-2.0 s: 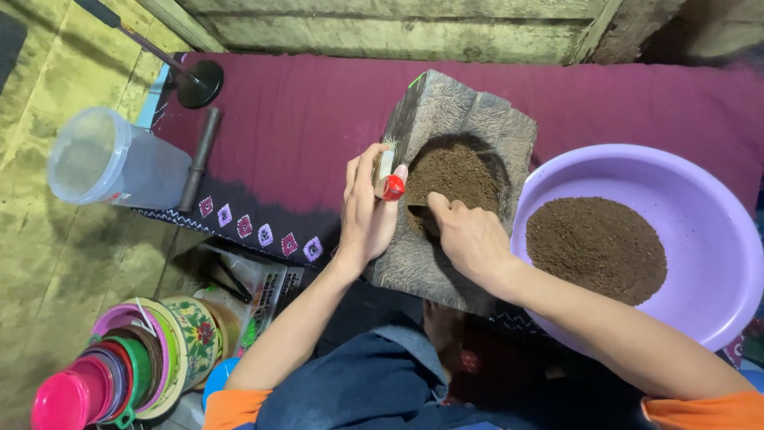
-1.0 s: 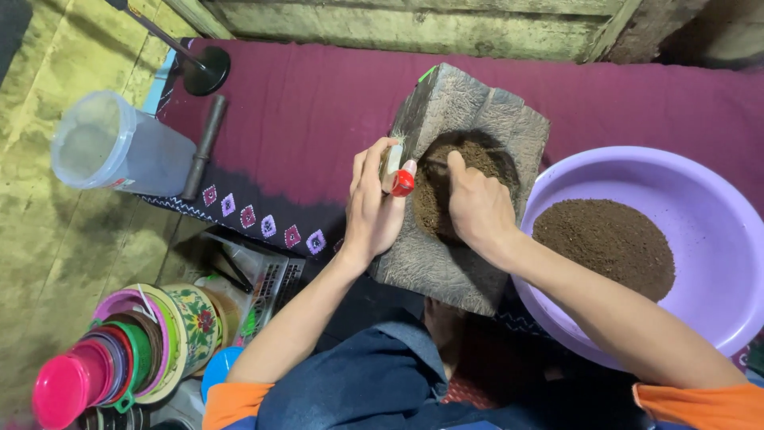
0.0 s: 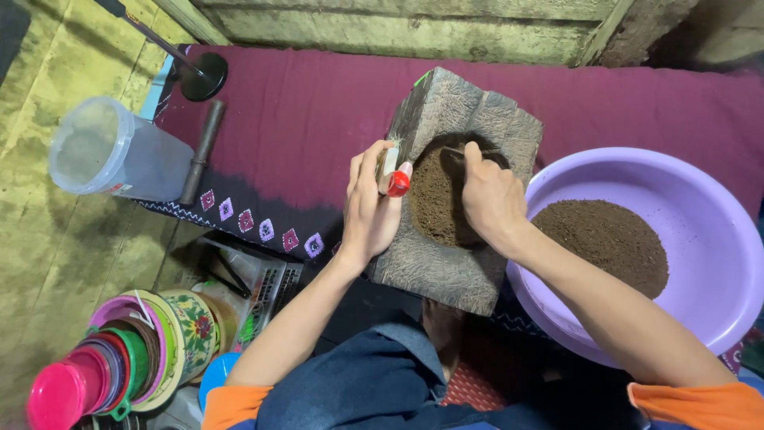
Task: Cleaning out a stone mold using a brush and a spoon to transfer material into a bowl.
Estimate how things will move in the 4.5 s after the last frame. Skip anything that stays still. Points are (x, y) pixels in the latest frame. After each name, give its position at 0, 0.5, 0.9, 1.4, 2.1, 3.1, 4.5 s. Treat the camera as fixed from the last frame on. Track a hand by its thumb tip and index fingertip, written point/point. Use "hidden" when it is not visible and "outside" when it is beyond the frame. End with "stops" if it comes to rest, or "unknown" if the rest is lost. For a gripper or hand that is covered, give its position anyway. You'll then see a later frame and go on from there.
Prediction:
metal spoon: (456, 153) (445, 177) (442, 171) (439, 189) (455, 160) (453, 182) (451, 184)
right hand: (478, 170)/(474, 163) (466, 185)/(465, 182) (470, 186)/(461, 176) (473, 198)/(458, 189) (483, 179)/(473, 171) (481, 193)/(471, 185) (483, 192)/(475, 185)

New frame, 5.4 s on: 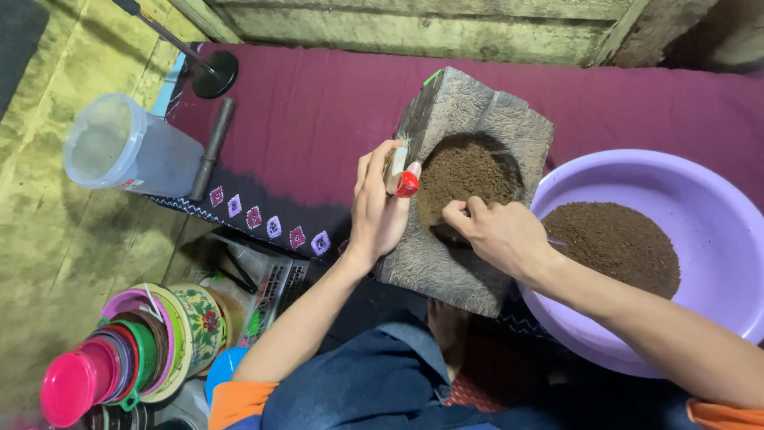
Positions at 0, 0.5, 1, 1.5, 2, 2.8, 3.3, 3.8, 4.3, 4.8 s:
metal spoon: (460, 227) (479, 221) (478, 211) (459, 212) (457, 203) (454, 213) (451, 209) (451, 212) (450, 217) (466, 220)
right hand: (482, 214)/(465, 204) (485, 210)/(468, 198) (489, 203)/(472, 191) (488, 198)/(466, 191) (486, 187)/(463, 179) (479, 199)/(456, 191) (477, 195)/(453, 186) (477, 199)/(453, 188) (484, 204)/(460, 197) (502, 210)/(477, 202)

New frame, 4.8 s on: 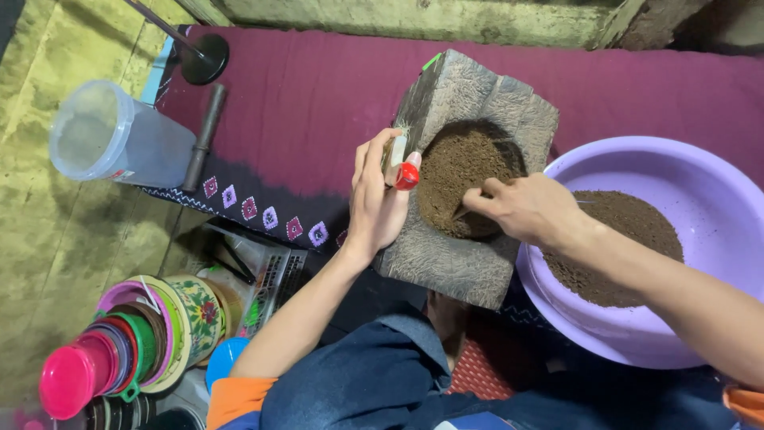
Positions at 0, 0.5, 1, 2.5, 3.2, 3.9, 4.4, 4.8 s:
metal spoon: (468, 210) (515, 154) (539, 189) (533, 177) (547, 170) (673, 236) (594, 161) (527, 169)
left hand: (415, 154)/(401, 127) (414, 155)/(400, 127) (420, 161)/(398, 130) (416, 155)/(403, 129) (418, 156)/(404, 131) (427, 163)/(411, 134) (429, 158)/(414, 133) (433, 162)/(413, 134)
right hand: (505, 199)/(479, 192) (531, 159)/(527, 151) (544, 167)/(525, 161) (521, 184)/(521, 181) (541, 168)/(545, 166) (682, 231)/(693, 227) (610, 158)/(620, 150) (535, 174)/(534, 164)

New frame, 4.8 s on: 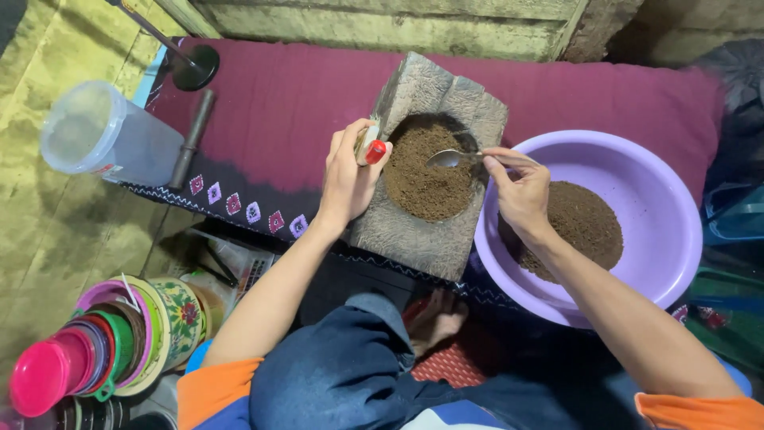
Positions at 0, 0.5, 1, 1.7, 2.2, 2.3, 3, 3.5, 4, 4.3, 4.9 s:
paintbrush with red-tipped handle: (369, 143) (368, 144) (370, 148) (379, 149) (380, 147) (380, 148) (391, 171) (384, 161) stops
metal spoon: (475, 155) (486, 173) (487, 173) (489, 193) (538, 178) (564, 182) (608, 211) (474, 142) (479, 187) (477, 151) (456, 214)
left hand: (392, 145)/(375, 122) (391, 140)/(374, 120) (388, 144)/(373, 122) (393, 143)/(379, 122) (394, 147)/(379, 124) (387, 158)/(379, 120) (402, 162)/(406, 118) (391, 147)/(399, 109) (392, 146)/(395, 109) stops
right hand: (482, 160)/(481, 151) (489, 178)/(486, 170) (491, 175)/(488, 165) (489, 194)/(482, 190) (548, 177)/(542, 172) (579, 182)/(573, 177) (615, 223)/(615, 211) (481, 151)/(483, 138) (482, 196)/(482, 188) (486, 159)/(480, 153) (467, 233)/(453, 220)

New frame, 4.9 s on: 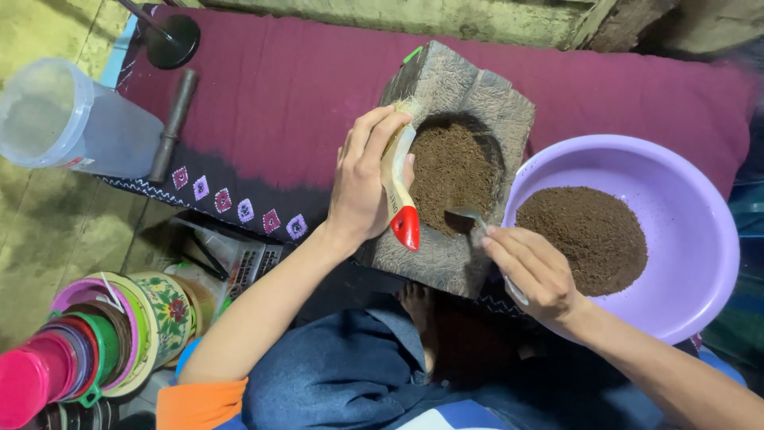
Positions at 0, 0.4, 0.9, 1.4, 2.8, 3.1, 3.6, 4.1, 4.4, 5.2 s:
metal spoon: (485, 232) (484, 226) (482, 213) (484, 198) (505, 205) (511, 198) (479, 129) (491, 139) (482, 162) (498, 189)
right hand: (498, 256)/(480, 238) (494, 250)/(475, 235) (492, 228)/(475, 216) (491, 212)/(478, 197) (545, 236)/(506, 223) (508, 216)/(518, 220) (512, 154)/(493, 128) (502, 164)/(500, 147) (510, 170)/(506, 158) (517, 181)/(510, 162)

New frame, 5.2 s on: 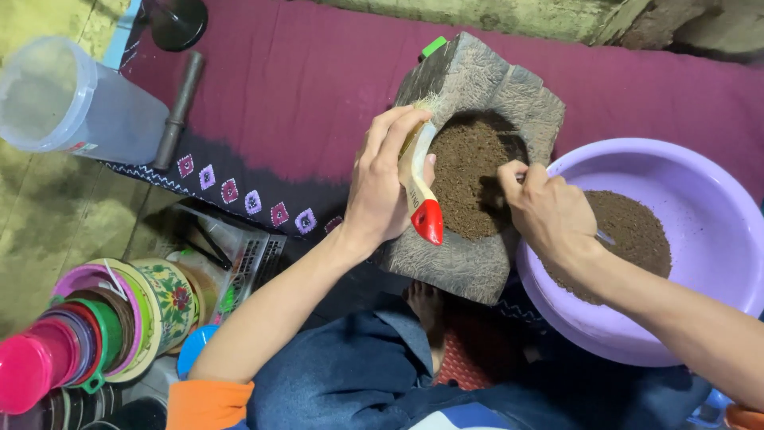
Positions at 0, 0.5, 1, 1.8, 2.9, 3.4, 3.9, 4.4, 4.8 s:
paintbrush with red-tipped handle: (417, 165) (416, 162) (414, 161) (417, 163) (415, 162) (416, 159) (416, 159) (493, 283) (514, 277)
metal spoon: (516, 191) (512, 190) (487, 190) (480, 182) (480, 190) (483, 190) (486, 192) (526, 146) (534, 143)
left hand: (431, 154)/(435, 110) (427, 154)/(431, 112) (428, 153)/(428, 111) (429, 155)/(431, 113) (429, 155)/(427, 114) (430, 154)/(427, 112) (431, 154)/(427, 112) (512, 258)/(533, 212) (486, 271)/(532, 251)
right hand: (536, 184)/(530, 164) (530, 186)/(524, 169) (514, 187)/(505, 175) (518, 185)/(509, 172) (514, 187)/(502, 178) (520, 186)/(510, 179) (518, 186)/(507, 182) (533, 171)/(533, 155) (535, 149)/(544, 155)

